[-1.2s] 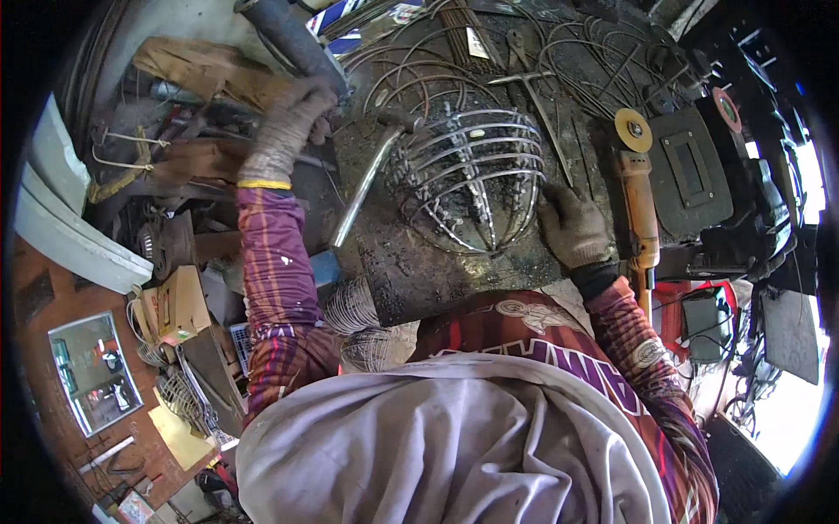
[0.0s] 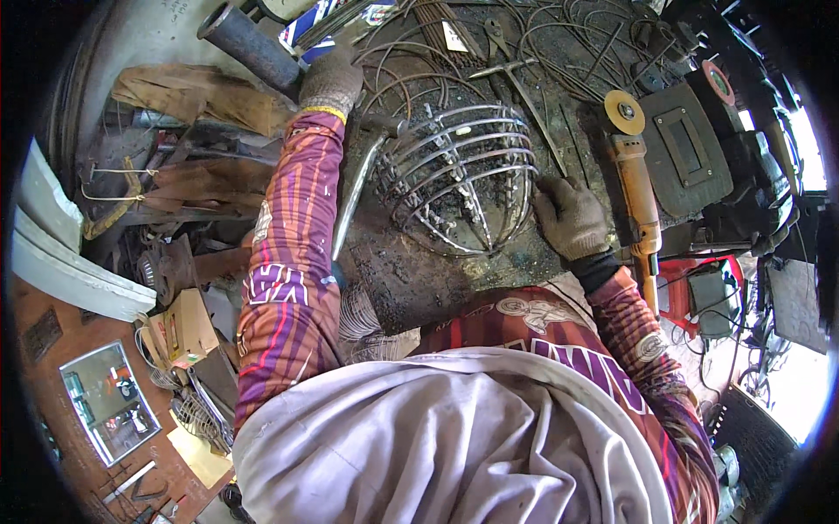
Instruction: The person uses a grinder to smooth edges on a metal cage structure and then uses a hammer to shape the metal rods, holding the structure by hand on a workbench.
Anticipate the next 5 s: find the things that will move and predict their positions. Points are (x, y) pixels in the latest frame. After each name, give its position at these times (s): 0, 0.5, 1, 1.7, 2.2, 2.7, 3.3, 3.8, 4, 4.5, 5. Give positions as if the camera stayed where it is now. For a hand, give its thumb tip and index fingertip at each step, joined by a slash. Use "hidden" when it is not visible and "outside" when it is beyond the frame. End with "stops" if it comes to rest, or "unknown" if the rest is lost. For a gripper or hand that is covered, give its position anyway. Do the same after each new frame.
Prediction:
curved thin metal rod: hidden (428, 77) (415, 88) (369, 28) (386, 75) (486, 182) (461, 190) (463, 185) (407, 90) (246, 73) (242, 69)
left hand: (356, 64)/(348, 58) (412, 101)/(404, 87) (428, 65)/(415, 70) (326, 56)/(348, 38) (353, 119)/(363, 93) (454, 212)/(461, 199) (418, 240)/(403, 224) (412, 238)/(400, 230) (358, 190)/(354, 195) (351, 124)/(343, 123) (355, 112)/(341, 112)
right hand: (539, 196)/(543, 182) (540, 196)/(545, 181) (538, 197)/(544, 183) (539, 194)/(544, 182) (536, 193)/(541, 184) (535, 192)/(540, 163) (542, 178)/(543, 167) (539, 184)/(540, 171) (554, 175)/(556, 158) (543, 177)/(544, 165) (545, 182)/(546, 168)

